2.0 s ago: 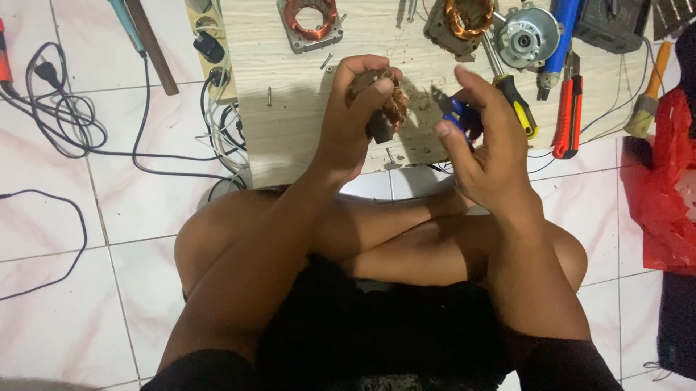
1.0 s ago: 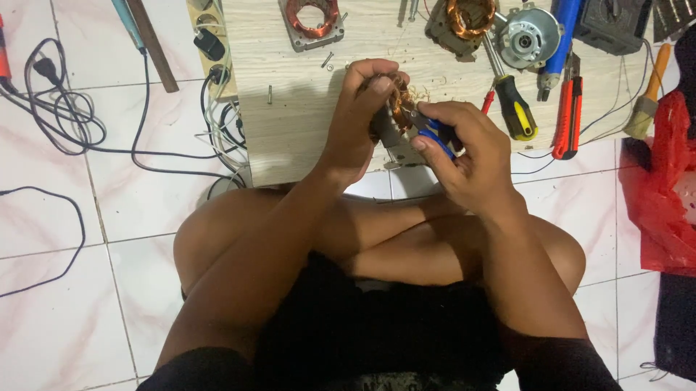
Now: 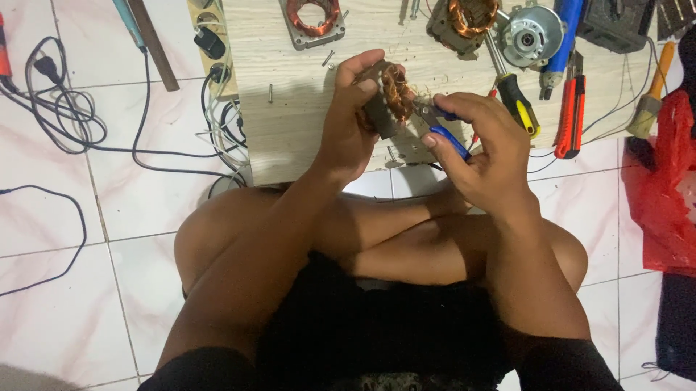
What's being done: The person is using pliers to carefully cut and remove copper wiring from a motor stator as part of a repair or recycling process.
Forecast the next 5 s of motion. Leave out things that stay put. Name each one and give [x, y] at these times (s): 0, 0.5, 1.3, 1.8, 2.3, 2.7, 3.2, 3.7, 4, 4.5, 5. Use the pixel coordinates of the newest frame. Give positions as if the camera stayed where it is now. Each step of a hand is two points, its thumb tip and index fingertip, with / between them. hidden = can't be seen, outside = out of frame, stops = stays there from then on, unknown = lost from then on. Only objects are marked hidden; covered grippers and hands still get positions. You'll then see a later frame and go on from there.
motor stator with copper windings: [385, 98] [381, 87] [388, 87] [384, 83] [382, 100] [381, 98] [371, 83] [383, 76] [384, 82] [376, 101] [386, 110]
blue-handled cutting pliers: [439, 123] [430, 139] [423, 137] [443, 127] [459, 112] [464, 108] [454, 115] [436, 118] [437, 116] [429, 137] [423, 145]
left hand: [369, 89]/[382, 52] [341, 70]/[376, 28] [360, 79]/[387, 36] [368, 79]/[383, 22] [375, 80]/[395, 58] [366, 77]/[390, 51] [340, 71]/[369, 31] [348, 67]/[381, 57] [350, 73]/[386, 59] [337, 72]/[388, 64] [339, 111]/[399, 79]
right hand: [428, 138]/[440, 101] [411, 153]/[424, 115] [406, 145]/[420, 116] [430, 140]/[439, 112] [446, 124]/[459, 99] [455, 117]/[463, 93] [440, 129]/[456, 92] [424, 137]/[441, 93] [423, 136]/[445, 91] [421, 155]/[424, 113] [414, 159]/[417, 123]

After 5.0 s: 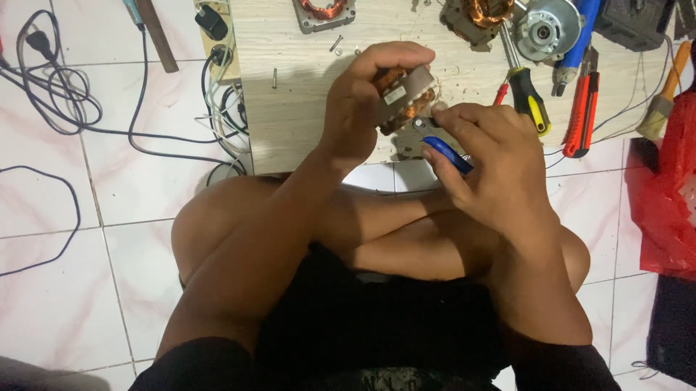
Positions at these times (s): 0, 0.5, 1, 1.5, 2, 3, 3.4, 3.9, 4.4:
motor stator with copper windings: [405, 98] [407, 95] [404, 63] [397, 89] [416, 80] [401, 93] [402, 86] stops
blue-handled cutting pliers: [438, 137] [444, 148] [457, 118] [474, 123] [474, 118] [475, 111] [463, 123] stops
left hand: [356, 96]/[419, 64] [383, 81]/[417, 60] [371, 68]/[407, 7] [373, 50]/[406, 80] [414, 44]/[429, 81] [392, 54]/[404, 73] [407, 52]/[405, 67] [414, 58]/[406, 60] [403, 47]/[409, 61]
right hand: [428, 151]/[434, 114] [437, 161]/[436, 128] [444, 136]/[462, 89] [458, 137]/[482, 90] [457, 136]/[477, 89] [462, 123]/[468, 90] [447, 132]/[458, 92] [446, 132]/[453, 93] [444, 129]/[452, 105]

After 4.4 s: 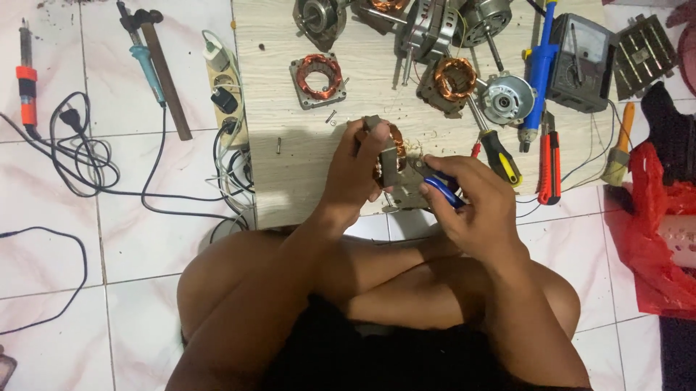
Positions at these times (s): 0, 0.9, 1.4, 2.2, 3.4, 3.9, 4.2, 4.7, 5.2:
motor stator with copper windings: [386, 152] [382, 150] [385, 140] [375, 153] [370, 165] [375, 162] [368, 165] [369, 160] [367, 159]
blue-handled cutting pliers: [437, 181] [432, 186] [448, 169] [424, 194] [406, 204] [420, 191] [414, 193] stops
left hand: [383, 124]/[390, 132] [377, 129]/[390, 127] [386, 143]/[388, 108] [381, 163]/[388, 118] [374, 159]/[381, 163] [370, 153]/[376, 160] [362, 158]/[372, 161] [358, 147]/[377, 148] [358, 150]/[372, 141]
right hand: [424, 185]/[428, 166] [420, 188]/[419, 172] [438, 177]/[436, 149] [411, 203]/[419, 175] [388, 213]/[395, 192] [408, 200]/[412, 172] [401, 204]/[406, 175] [396, 207]/[402, 185] [398, 208]/[401, 178]

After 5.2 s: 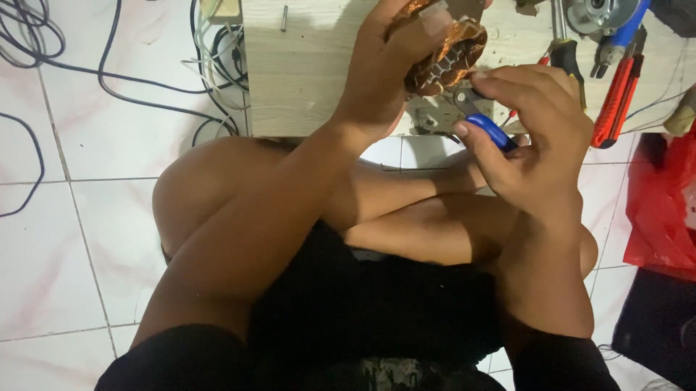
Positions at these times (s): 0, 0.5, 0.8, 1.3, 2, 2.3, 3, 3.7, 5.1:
motor stator with copper windings: [440, 43] [436, 40] [435, 36] [443, 47] [440, 45] [445, 49] [447, 55] [445, 47] [436, 20]
blue-handled cutting pliers: [482, 115] [474, 116] [475, 108] [486, 118] [476, 123] [480, 120] [480, 126] [479, 119] [488, 98]
left hand: [433, 23]/[455, 13] [429, 22]/outside [433, 31]/outside [449, 52]/outside [456, 64]/outside [460, 65]/outside [463, 76]/[481, 6] [457, 63]/outside outside
right hand: [454, 128]/[475, 86] [451, 122]/[471, 96] [457, 123]/[462, 92] [457, 132]/[478, 90] [453, 134]/[470, 107] [458, 130]/[468, 101] [460, 139]/[474, 103] [461, 131]/[466, 102] [465, 103]/[484, 73]

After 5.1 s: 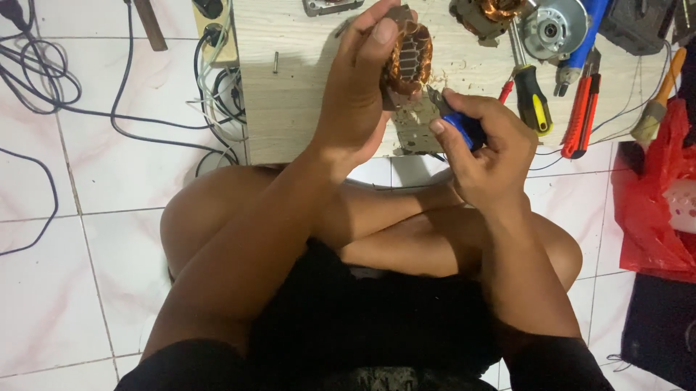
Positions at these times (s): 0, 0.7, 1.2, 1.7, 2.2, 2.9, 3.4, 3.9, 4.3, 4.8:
blue-handled cutting pliers: [456, 119] [459, 113] [450, 116] [449, 122] [454, 119] [452, 129] [460, 116] [457, 106] [468, 117] [486, 115]
left hand: [384, 35]/[403, 5] [386, 43]/outside [396, 48]/[398, 3] [399, 54]/[395, 2] [408, 58]/[402, 3] [415, 72]/[408, 14] [406, 60]/[403, 5] [370, 36]/[388, 2] stops
right hand: [436, 125]/[450, 98] [441, 126]/[455, 88] [431, 127]/[447, 92] [432, 130]/[440, 105] [435, 129]/[446, 97] [435, 135]/[436, 110] [448, 135]/[450, 99] [449, 124]/[446, 84] [485, 106]/[461, 73] [502, 105]/[473, 95]

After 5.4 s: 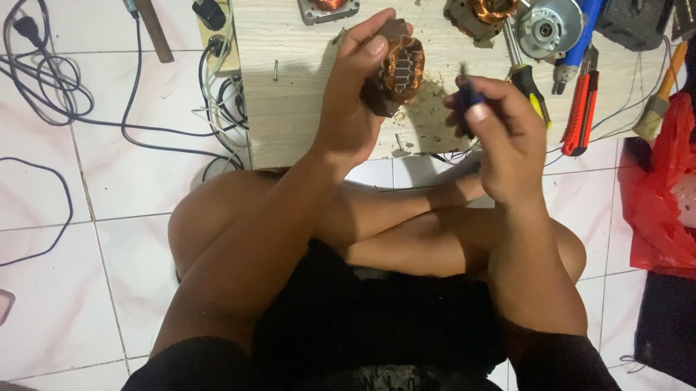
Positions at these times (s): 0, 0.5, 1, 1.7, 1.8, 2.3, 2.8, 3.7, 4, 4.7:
motor stator with copper windings: [394, 68] [398, 67] [401, 69] [403, 67] [402, 67] [399, 66] [399, 66] [412, 66] [415, 59] [421, 55]
blue-handled cutting pliers: [469, 100] [439, 122] [435, 123] [437, 120] [437, 119] [440, 124] [438, 124] [445, 117] [447, 114] [465, 125]
left hand: [375, 51]/[393, 13] [387, 60]/[396, 15] [395, 63]/[400, 16] [398, 73]/[402, 18] [397, 72]/[399, 17] [389, 67]/[394, 13] [393, 73]/[395, 14] [396, 60]/[408, 26] [407, 98]/[402, 14] [427, 112]/[416, 18]
right hand: [477, 112]/[468, 84] [426, 137]/[437, 96] [424, 136]/[433, 96] [428, 129]/[432, 100] [428, 128]/[432, 102] [424, 139]/[434, 98] [424, 135]/[428, 99] [433, 121]/[444, 92] [436, 120]/[448, 91] [450, 129]/[455, 101]

